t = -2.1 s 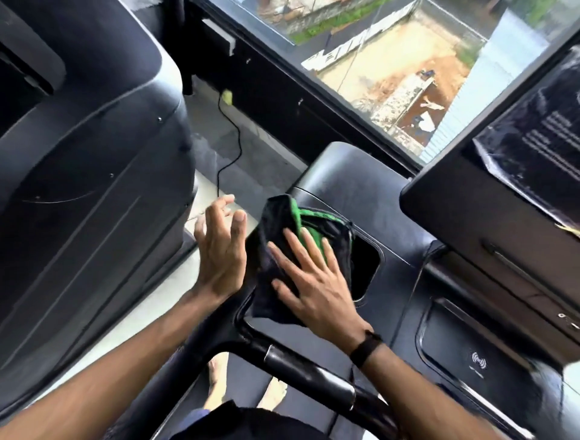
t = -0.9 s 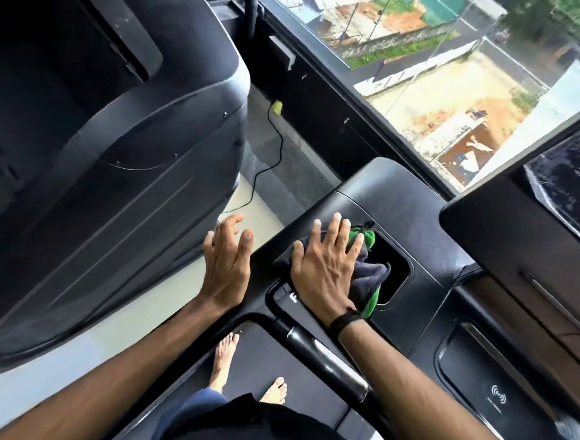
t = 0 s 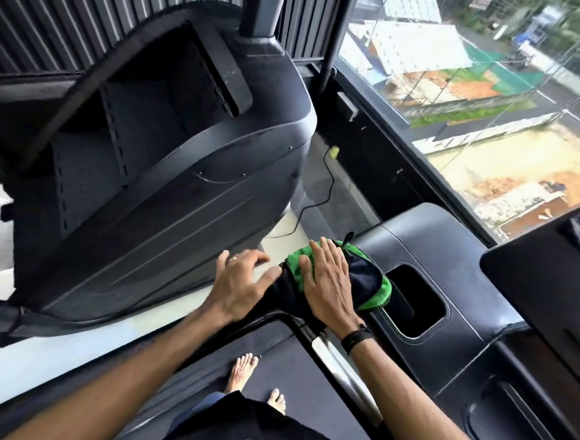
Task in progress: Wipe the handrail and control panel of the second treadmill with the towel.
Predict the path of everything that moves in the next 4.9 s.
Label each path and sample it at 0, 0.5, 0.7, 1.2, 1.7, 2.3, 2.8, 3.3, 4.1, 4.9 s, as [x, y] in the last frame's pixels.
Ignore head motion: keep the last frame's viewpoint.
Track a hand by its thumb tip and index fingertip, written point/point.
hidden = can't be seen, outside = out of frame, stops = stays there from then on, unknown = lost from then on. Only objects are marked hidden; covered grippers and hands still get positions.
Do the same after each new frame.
dark blue and green towel: [340, 277] [331, 282] [333, 291] [345, 291] [335, 295] [338, 283] [274, 273] [291, 276] [251, 285] [216, 305]
left hand: [283, 267]/[276, 260] [310, 299]/[301, 277] [309, 290]/[310, 281] [328, 297]/[322, 289] [298, 298]/[297, 286] [263, 287]/[266, 278] [170, 307]/[172, 299] [161, 307]/[162, 302] [106, 342]/[94, 349] [34, 379]/[31, 366]
right hand: [305, 256]/[311, 246] [342, 284]/[318, 253] [331, 280]/[298, 249] [359, 301]/[367, 285] [316, 269]/[320, 266] [291, 264]/[327, 257] [219, 288]/[242, 279] [248, 275]/[263, 276] [198, 297]/[206, 296] [148, 317]/[180, 301]

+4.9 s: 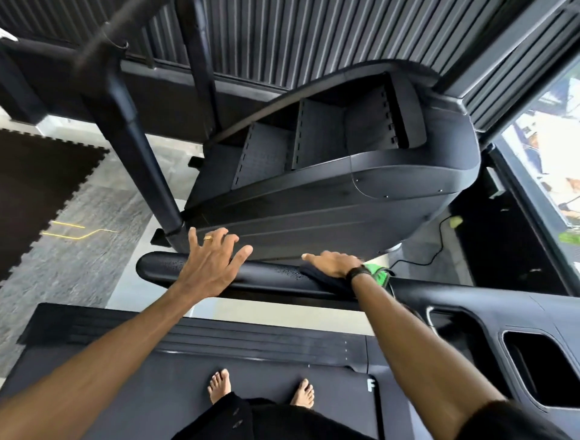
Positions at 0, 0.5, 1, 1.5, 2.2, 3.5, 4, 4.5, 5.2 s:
dark blue and green towel: [349, 275] [362, 291] [332, 275] [337, 269] [312, 265] [305, 278] [255, 271] [247, 260] [248, 261]
left hand: [247, 249]/[233, 245] [249, 254]/[238, 242] [249, 254]/[236, 239] [217, 232]/[209, 236] [208, 230]/[206, 241] [159, 221]/[167, 240] [161, 223]/[170, 242] [156, 220]/[167, 240] [157, 218]/[170, 235]
right hand: [305, 255]/[319, 260] [337, 273]/[342, 272] [298, 253]/[310, 261] [297, 253]/[310, 255] [274, 253]/[286, 256] [280, 251]/[298, 256] [228, 247]/[248, 257] [222, 245]/[241, 247] [223, 247]/[240, 251]

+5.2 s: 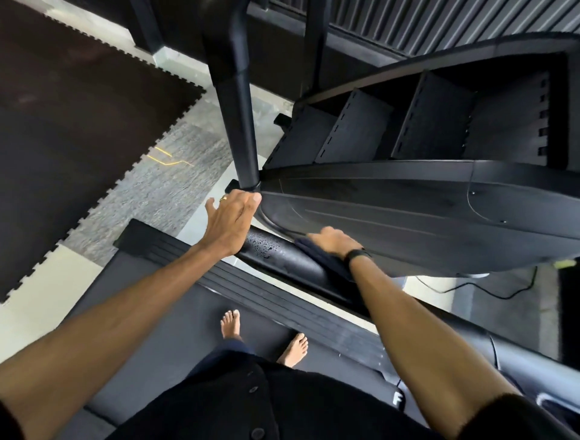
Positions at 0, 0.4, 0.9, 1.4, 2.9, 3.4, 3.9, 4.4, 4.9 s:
dark blue and green towel: [324, 255] [334, 272] [273, 247] [271, 239] [325, 279] [493, 347] [511, 358] [519, 359] [527, 413]
left hand: [254, 194]/[259, 209] [251, 199]/[258, 212] [227, 182]/[244, 196] [200, 180]/[221, 196] [335, 210]/[346, 221] [489, 296]/[475, 297] [492, 323]/[461, 289] [494, 331]/[465, 295] [524, 377]/[510, 328]
right hand: [305, 234]/[318, 240] [323, 245]/[335, 256] [260, 219]/[276, 228] [246, 212]/[263, 227] [309, 249]/[319, 240] [490, 319]/[488, 320] [483, 316]/[480, 327] [513, 324]/[507, 339] [463, 394]/[546, 402]

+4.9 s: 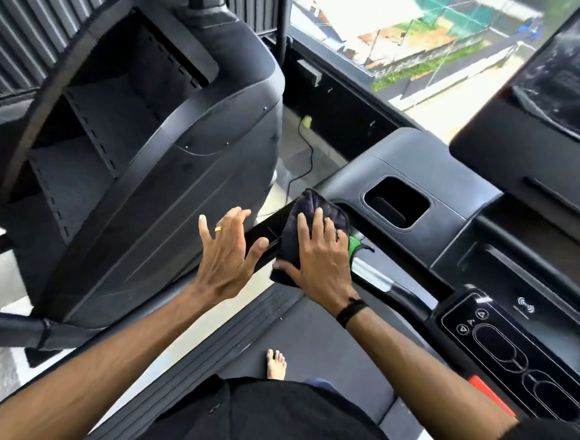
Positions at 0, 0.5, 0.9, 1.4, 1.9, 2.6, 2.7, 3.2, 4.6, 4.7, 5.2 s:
dark blue and green towel: [313, 238] [352, 267] [386, 289] [318, 245] [358, 269] [409, 307] [406, 307] [400, 301] outside outside outside
left hand: [268, 234]/[252, 212] [329, 248]/[313, 221] [288, 233]/[276, 209] [279, 233]/[263, 213] [319, 273]/[309, 245] [384, 350]/[382, 305] [375, 346]/[373, 300] [246, 366]/[240, 310] outside outside outside/[10, 399]
right hand: [288, 269]/[311, 222] [336, 274]/[353, 258] [366, 300]/[385, 279] [297, 247]/[311, 240] [345, 275]/[357, 258] [387, 330]/[405, 286] [376, 329]/[403, 286] [375, 326]/[395, 274] outside/[32, 417] outside/[25, 429] outside/[27, 419]

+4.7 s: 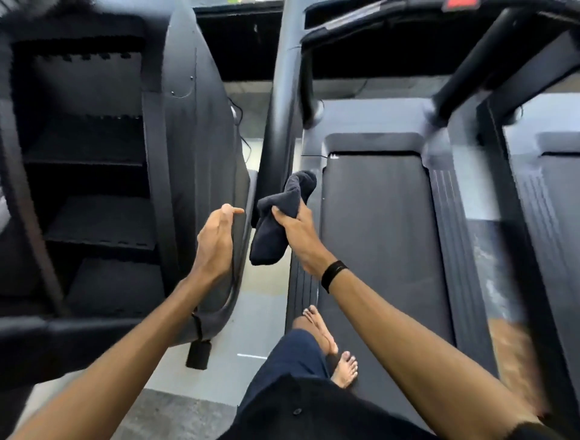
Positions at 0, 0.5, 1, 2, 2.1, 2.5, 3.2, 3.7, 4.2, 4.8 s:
dark blue and green towel: [279, 218] [262, 227] [268, 215] [284, 210] [286, 208] [286, 170] [287, 164] [293, 109] [300, 86] [296, 69]
left hand: [223, 205]/[246, 211] [261, 184]/[262, 178] [301, 164]/[304, 143] [302, 144]/[292, 130] [303, 144]/[290, 130] [307, 145]/[282, 131] [289, 77]/[289, 88] [290, 78]/[285, 70] stops
right hand: [272, 213]/[281, 195] [276, 215]/[272, 214] [285, 208]/[278, 209] [298, 178]/[278, 195] [295, 178]/[282, 189] [297, 143]/[283, 153] [294, 143]/[281, 147] [300, 81]/[291, 91] [301, 63]/[305, 71] [294, 47]/[305, 51]

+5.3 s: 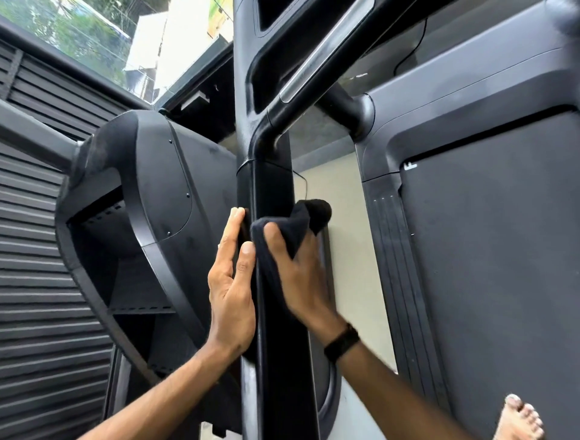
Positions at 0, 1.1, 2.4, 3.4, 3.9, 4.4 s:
dark blue and green towel: [290, 240] [248, 197] outside [237, 69] outside outside
left hand: [248, 246]/[242, 212] [189, 252]/[182, 219] outside/[167, 422] [188, 116]/[202, 131] [187, 34]/[208, 62] outside/[246, 15]
right hand: [259, 231]/[282, 203] [209, 233]/[226, 213] outside [214, 86]/[228, 88] outside outside

